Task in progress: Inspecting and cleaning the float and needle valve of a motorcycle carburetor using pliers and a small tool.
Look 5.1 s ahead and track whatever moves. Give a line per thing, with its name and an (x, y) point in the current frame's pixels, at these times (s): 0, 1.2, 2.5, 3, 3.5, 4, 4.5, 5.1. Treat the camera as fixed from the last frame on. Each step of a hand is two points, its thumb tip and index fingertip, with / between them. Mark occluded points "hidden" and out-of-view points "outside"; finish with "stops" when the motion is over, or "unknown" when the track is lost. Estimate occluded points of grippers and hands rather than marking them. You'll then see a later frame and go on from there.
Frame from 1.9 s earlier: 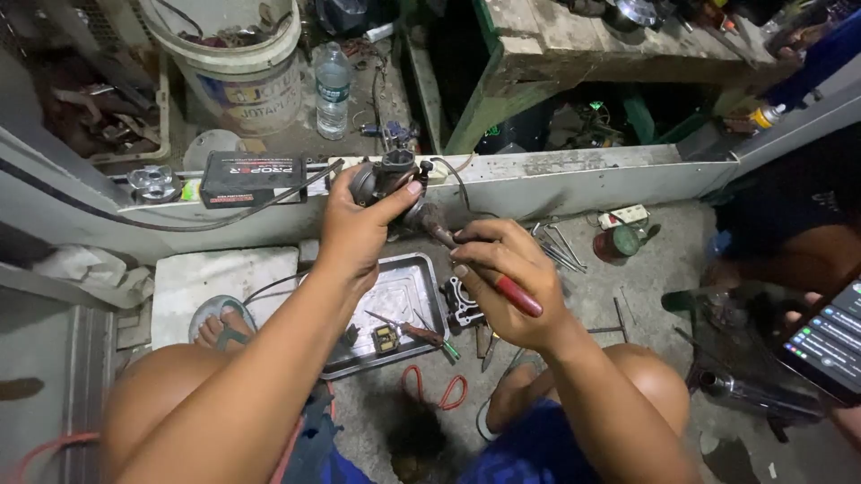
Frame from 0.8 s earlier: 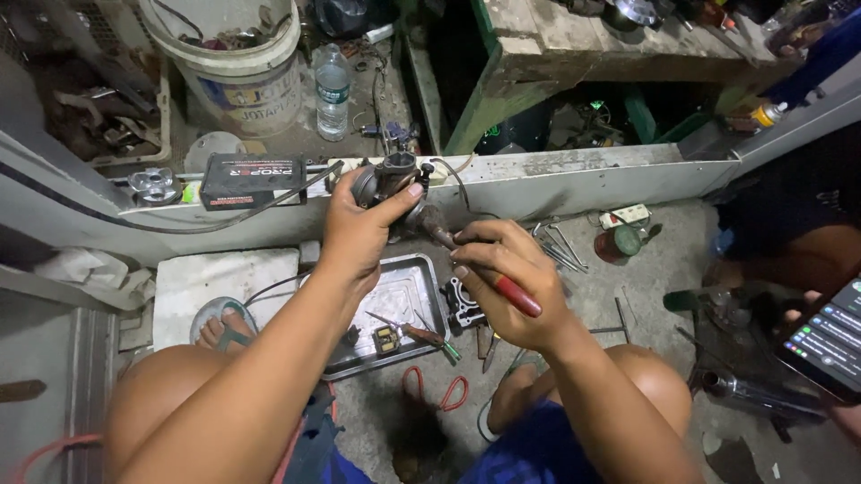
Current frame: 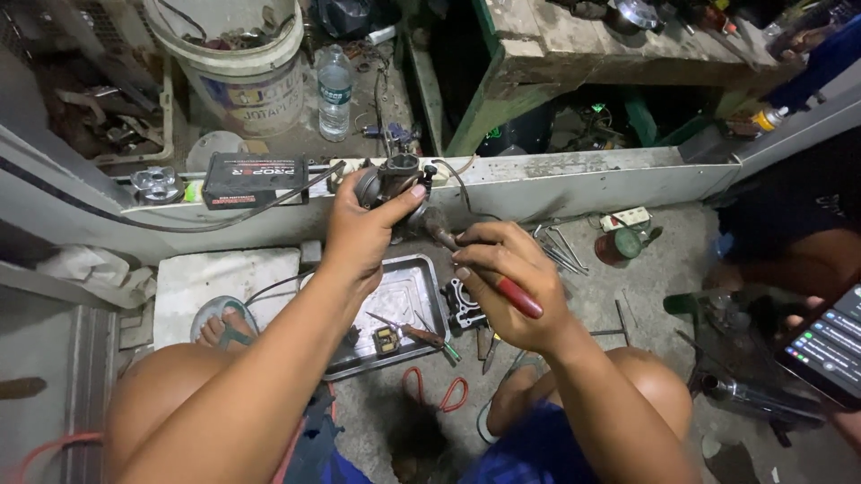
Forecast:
grey metal carburetor: (398, 187) (398, 188) (407, 189) (402, 197) (406, 212) (409, 216) (418, 224) (414, 217)
red-handled paintbrush: (482, 265) (481, 265) (506, 248) (546, 227) (533, 236) (504, 266) (502, 267) (489, 277)
left hand: (426, 191)/(385, 173) (424, 189)/(387, 174) (428, 200)/(383, 166) (397, 166)/(402, 173) (384, 180)/(420, 195) (407, 186)/(418, 204) (429, 195)/(407, 204) (422, 188)/(422, 210)
right hand: (459, 267)/(454, 260) (460, 266)/(454, 258) (475, 257)/(480, 241) (554, 222)/(546, 217) (522, 253)/(528, 237) (497, 284)/(482, 269) (493, 283)/(483, 261) (493, 302)/(476, 286)

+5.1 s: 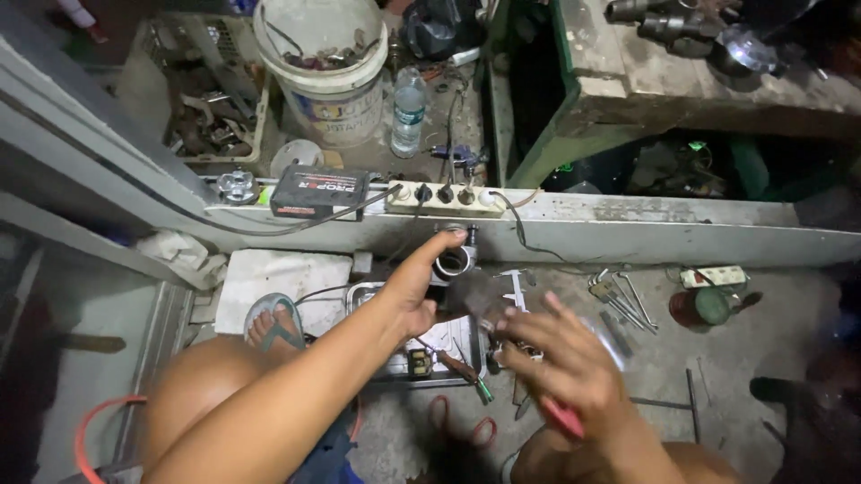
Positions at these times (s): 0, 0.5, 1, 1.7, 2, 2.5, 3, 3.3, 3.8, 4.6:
grey metal carburetor: (453, 261) (454, 275) (452, 273) (455, 264) (469, 275) (468, 258) (468, 267) (470, 269) (476, 270) (473, 280)
red-handled paintbrush: (518, 347) (538, 332) (534, 329) (652, 299) (569, 331) (557, 329) (557, 338) (562, 332) (648, 316) (574, 356)
left hand: (463, 235)/(465, 253) (467, 241)/(472, 265) (462, 238)/(465, 260) (415, 239)/(483, 244) (474, 268)/(493, 256) (478, 250)/(483, 246) (476, 263)/(461, 245) (482, 272)/(467, 253) (468, 252)/(495, 254) (468, 256)/(487, 263)
right hand: (517, 376)/(502, 354) (523, 344)/(519, 333) (522, 342)/(516, 330) (646, 295)/(656, 290) (539, 338)/(571, 318) (534, 331)/(560, 320) (542, 340)/(563, 330) (548, 334)/(566, 325) (636, 306)/(664, 303) (548, 362)/(564, 348)

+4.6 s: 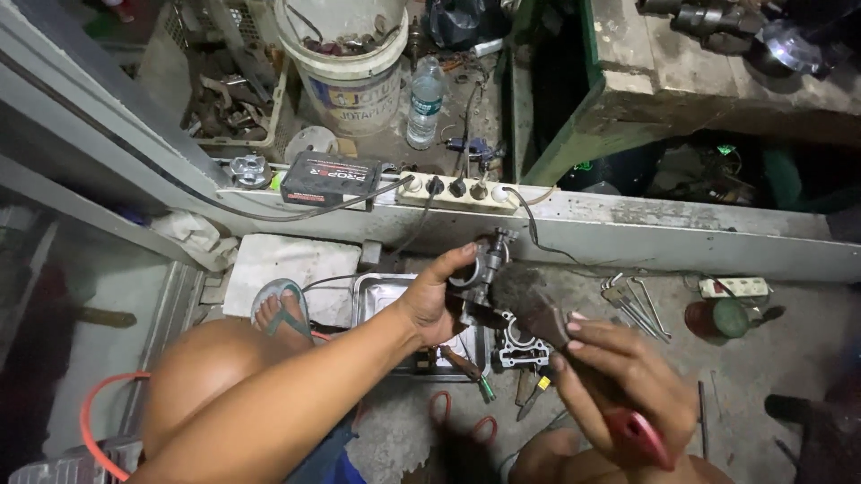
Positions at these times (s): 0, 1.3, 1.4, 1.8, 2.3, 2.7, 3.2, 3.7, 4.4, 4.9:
grey metal carburetor: (482, 276) (477, 268) (472, 268) (480, 277) (477, 276) (482, 284) (480, 295) (475, 297) (485, 291) (491, 302)
red-handled paintbrush: (581, 360) (562, 336) (625, 339) (565, 362) (571, 357) (603, 330) (622, 340) (630, 336) (591, 359) (573, 371)
left hand: (477, 250)/(497, 259) (472, 236)/(485, 232) (467, 229)/(502, 259) (477, 248)/(488, 240) (491, 253)/(461, 249) (483, 247)/(494, 252) (481, 256)/(523, 280) (465, 254)/(515, 288) (481, 255)/(523, 286) (491, 267)/(519, 295)
right hand: (552, 364)/(570, 352) (544, 362)/(543, 332) (600, 339)/(611, 326) (542, 372)/(544, 353) (545, 364)/(541, 349) (573, 329)/(573, 319) (597, 352)/(605, 338) (598, 339)/(605, 328) (573, 361)/(554, 344) (556, 443)/(531, 373)

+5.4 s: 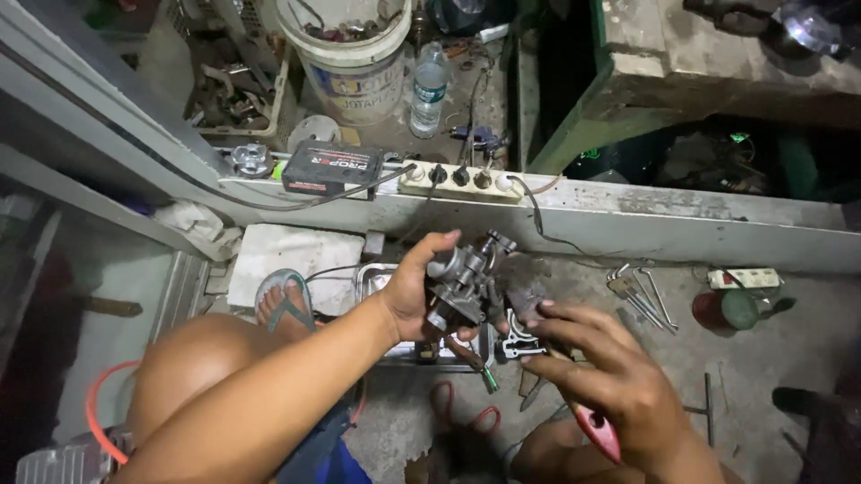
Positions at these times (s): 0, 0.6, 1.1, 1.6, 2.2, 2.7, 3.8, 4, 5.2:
grey metal carburetor: (464, 281) (478, 291) (477, 302) (480, 300) (496, 304) (494, 304) (494, 308) (492, 310) (502, 335)
red-handled paintbrush: (562, 363) (561, 355) (618, 354) (620, 304) (644, 308) (579, 325) (584, 305) (585, 315) (628, 301)
left hand: (459, 236)/(502, 281) (474, 255)/(514, 282) (478, 270)/(507, 272) (484, 271)/(512, 292) (494, 354)/(494, 269) (493, 339)/(492, 267) (495, 351)/(492, 272) (500, 347)/(499, 266) (509, 383)/(517, 298)
right hand: (544, 439)/(525, 364) (548, 397)/(526, 357) (593, 384)/(582, 367) (596, 302)/(595, 287) (618, 303)/(635, 289) (554, 337)/(558, 315) (558, 315)/(565, 304) (565, 334)/(568, 314) (612, 300)/(623, 287)

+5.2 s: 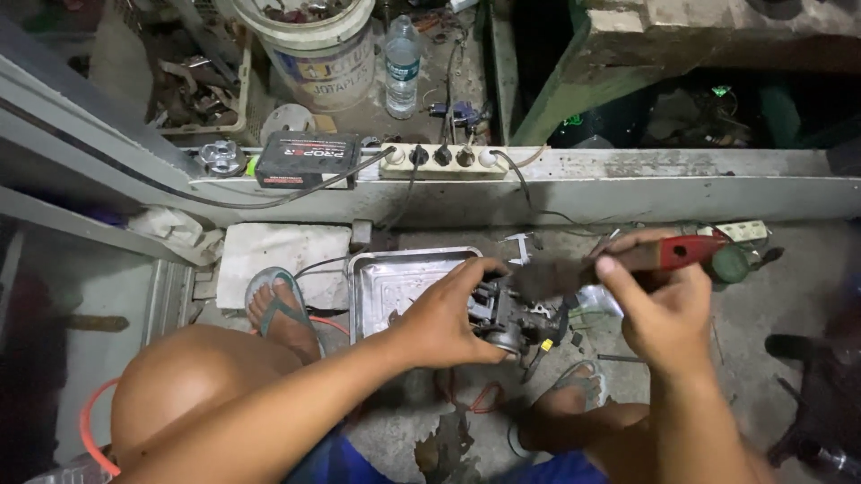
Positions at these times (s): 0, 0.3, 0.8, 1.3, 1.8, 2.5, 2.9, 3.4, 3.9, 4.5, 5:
grey metal carburetor: (495, 312) (501, 302) (498, 276) (489, 272) (465, 248) (470, 257) (464, 260) (451, 249) (457, 250) (440, 242) (438, 248)
red-handled paintbrush: (619, 265) (623, 281) (627, 284) (640, 259) (617, 265) (614, 291) (579, 295) (560, 313) (544, 327) (539, 325) (552, 306)
left hand: (506, 360)/(507, 273) (508, 344)/(497, 263) (505, 321)/(487, 246) (471, 282)/(481, 243) (443, 225)/(484, 236) (455, 235)/(476, 246) (464, 246)/(474, 250) (443, 229)/(457, 239) (459, 239)/(463, 247) (453, 232)/(452, 230) (448, 235)/(451, 238)
right hand: (603, 266)/(613, 251) (606, 300)/(611, 277) (597, 293)/(597, 277) (618, 259)/(620, 252) (594, 272)/(619, 256) (590, 295)/(597, 282) (553, 303)/(555, 298) (530, 323)/(527, 311) (521, 339)/(519, 330) (515, 332)/(516, 313) (529, 314)/(538, 290)

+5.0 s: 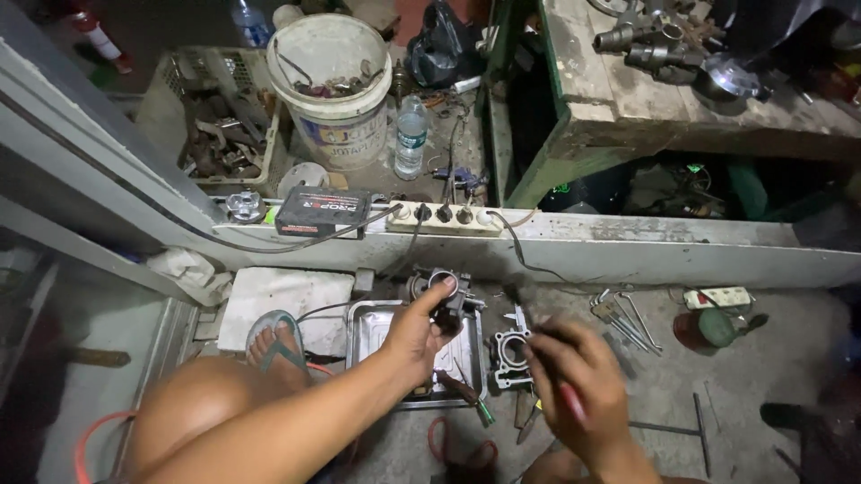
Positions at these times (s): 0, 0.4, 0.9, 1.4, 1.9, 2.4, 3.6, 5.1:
grey metal carburetor: (443, 297) (442, 293) (445, 290) (439, 288) (441, 289) (452, 309) (466, 324) (454, 344)
red-handled paintbrush: (545, 352) (527, 373) (501, 381) (519, 386) (564, 344) (553, 366) (598, 337) (564, 386)
left hand: (453, 285)/(454, 288) (436, 270)/(441, 280) (441, 271)/(450, 285) (455, 284)/(451, 286) (459, 266)/(455, 277) (436, 266)/(472, 278) (449, 283)/(495, 311) (465, 304)/(474, 306)
right hand: (524, 360)/(532, 338) (507, 368)/(508, 349) (481, 386)/(484, 373) (492, 378)/(490, 362) (544, 333)/(544, 328) (527, 358)/(538, 356) (609, 320)/(584, 321) (541, 398)/(547, 377)

